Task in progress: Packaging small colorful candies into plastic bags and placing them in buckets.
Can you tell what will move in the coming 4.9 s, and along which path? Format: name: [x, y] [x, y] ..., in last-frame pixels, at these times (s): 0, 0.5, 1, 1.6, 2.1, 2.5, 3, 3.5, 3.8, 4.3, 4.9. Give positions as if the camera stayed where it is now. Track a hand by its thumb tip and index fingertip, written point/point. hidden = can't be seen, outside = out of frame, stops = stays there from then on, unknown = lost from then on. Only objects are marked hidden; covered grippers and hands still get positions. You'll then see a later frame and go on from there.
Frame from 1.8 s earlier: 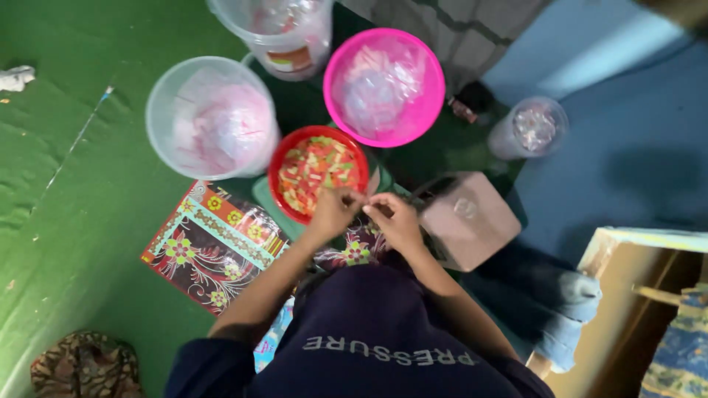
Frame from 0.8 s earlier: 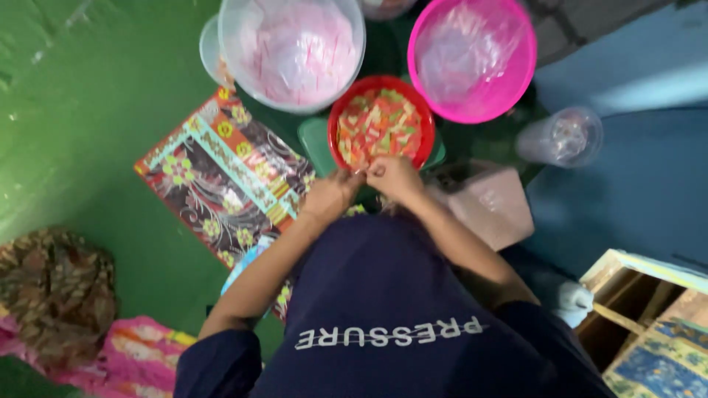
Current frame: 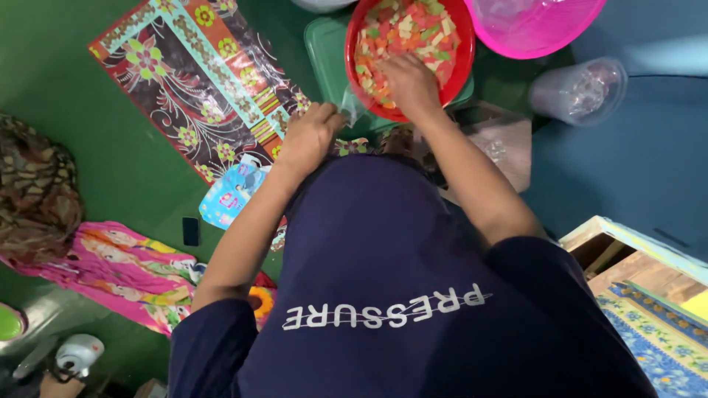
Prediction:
small clear plastic bag: [350, 108] [364, 98] [361, 101] [392, 84] [401, 88] [390, 87] [392, 85] [382, 77] [378, 76] [390, 75] [398, 85]
left hand: [338, 128]/[340, 120] [356, 109]/[362, 101] [353, 113]/[356, 103] [378, 86]/[377, 83] [394, 91]/[394, 85] [378, 83]/[377, 84] [381, 84]/[378, 80] [378, 79]/[372, 75] [374, 80]/[370, 79] [381, 80]/[375, 69] [398, 93]/[397, 87]
right hand: [390, 74]/[376, 64] [385, 79]/[389, 39] [389, 71]/[380, 60] [406, 86]/[401, 71] [414, 84]/[406, 70] [396, 95]/[401, 76] [408, 88]/[406, 85] [394, 91]/[397, 87] [394, 81]/[399, 83] [386, 95]/[403, 62] [403, 91]/[405, 83]

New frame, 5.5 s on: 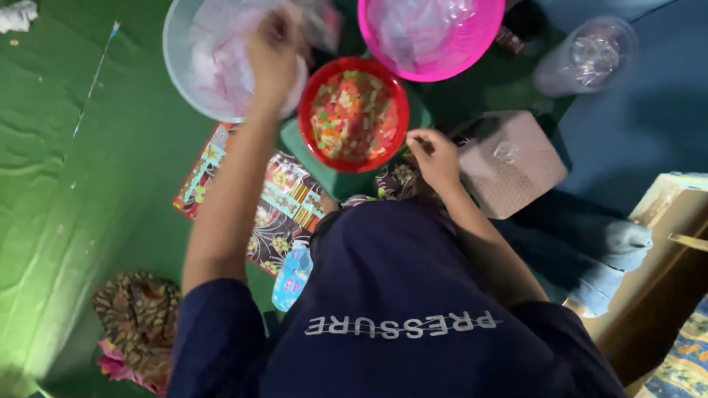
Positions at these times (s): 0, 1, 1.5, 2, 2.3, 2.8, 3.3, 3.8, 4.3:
small clear plastic bag: hidden hidden [412, 18] [385, 151] [365, 155] [354, 156] [341, 161] [342, 163] [344, 173]
left hand: [290, 20]/[299, 30] [418, 35]/[419, 25] [424, 29]/[414, 8] [394, 159]/[393, 156] [379, 163]/[367, 151] [352, 169]/[354, 162] [337, 162]/[336, 161] [341, 170]/[340, 169] [341, 182]/[339, 179]
right hand: [411, 139]/[408, 136] [530, 211]/[529, 209] [490, 197]/[488, 187] [391, 149]/[397, 146] [371, 153]/[372, 153] [358, 161]/[359, 160] [352, 165]/[347, 152] [345, 169]/[348, 151] [352, 162]/[352, 153]

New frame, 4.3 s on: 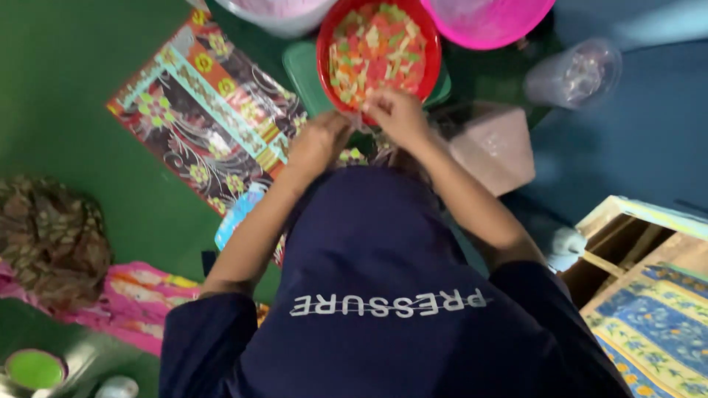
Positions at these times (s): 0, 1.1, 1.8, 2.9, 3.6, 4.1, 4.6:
small clear plastic bag: [357, 121] [349, 101] [369, 91] [369, 87] [377, 99] [405, 88] hidden
left hand: [353, 130]/[352, 126] [346, 106]/[341, 103] [364, 93]/[357, 84] [366, 94]/[358, 80] [377, 103]/[376, 100] [397, 83]/[401, 82] unknown
right hand: [368, 111]/[370, 100] [388, 75]/[386, 72] [394, 75]/[386, 75] [388, 83]/[379, 67] [382, 100]/[383, 92] [408, 101]/[416, 85] [482, 143]/[479, 143]

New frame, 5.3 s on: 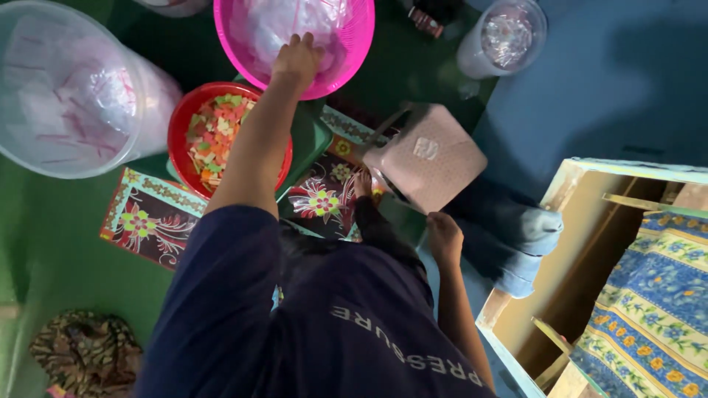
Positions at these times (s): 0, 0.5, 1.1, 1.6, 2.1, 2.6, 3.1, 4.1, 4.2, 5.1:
small clear plastic bag: hidden [326, 135] [251, 222] [237, 214] [241, 223] [222, 218] [197, 259] [192, 224] [200, 213] [207, 193]
left hand: [303, 60]/[309, 46] [306, 139]/[308, 144] [251, 229]/[251, 227] [254, 227]/[250, 222] [242, 231]/[242, 226] [225, 242]/[221, 231] [196, 263]/[196, 263] [190, 223]/[189, 222] [196, 215]/[195, 216] [209, 197]/[194, 193]
right hand: [430, 221]/[429, 217] [346, 192]/[358, 169] [257, 219]/[253, 211] [240, 222]/[243, 212] [239, 220]/[245, 209] [234, 214]/[240, 210] [223, 189]/[211, 175] [240, 162]/[238, 157] [241, 168]/[242, 161] [195, 190]/[192, 178]

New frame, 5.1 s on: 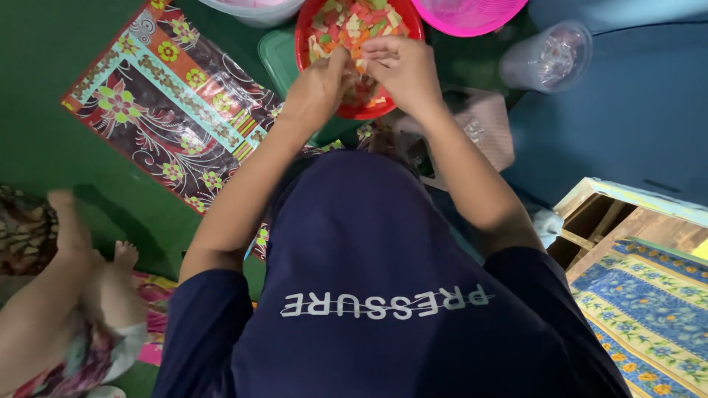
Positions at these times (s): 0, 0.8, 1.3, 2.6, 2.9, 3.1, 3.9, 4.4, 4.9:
small clear plastic bag: [354, 73] [354, 68] [357, 75] outside hidden hidden hidden hidden hidden
small clear plastic bag: hidden hidden hidden hidden hidden hidden outside [369, 114] [316, 92]
left hand: [352, 78]/[344, 67] [353, 80]/[342, 66] [367, 79]/[366, 51] outside outside outside outside [368, 104]/[369, 103] [314, 95]/[302, 89]
right hand: [362, 62]/[361, 48] [375, 57]/[373, 48] [374, 79]/[370, 75] [421, 143]/[417, 140] [384, 173]/[380, 165] [371, 190]/[370, 191] [389, 174]/[388, 175] [378, 147]/[393, 127] [323, 102]/[324, 101]

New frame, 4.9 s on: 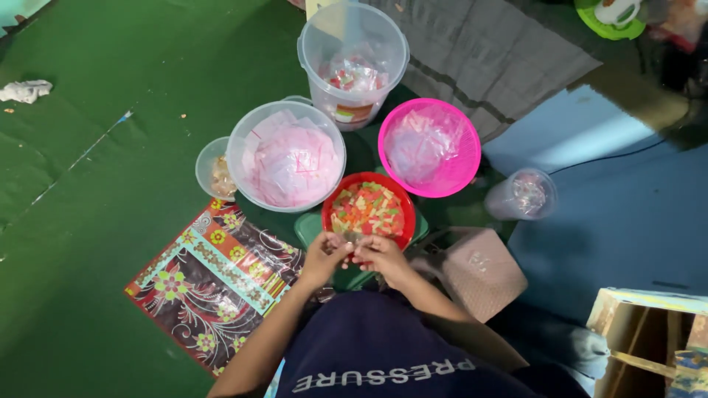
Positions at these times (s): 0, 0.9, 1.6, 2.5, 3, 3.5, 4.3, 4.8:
small clear plastic bag: [351, 243] [370, 247] [369, 247] [337, 252] [342, 244] [368, 233] [373, 226] [358, 234]
left hand: [350, 245]/[340, 243] [377, 250]/[371, 253] [369, 257]/[362, 246] [337, 260]/[334, 259] [338, 247]/[338, 245] [359, 240]/[357, 232] [377, 234]/[366, 225] [355, 236]/[352, 224]
right hand: [357, 250]/[357, 249] [377, 246]/[382, 241] [373, 257]/[377, 252] [358, 246]/[355, 233] [371, 227]/[369, 221] [378, 227]/[374, 222] [384, 225]/[371, 212] [368, 238]/[365, 218]

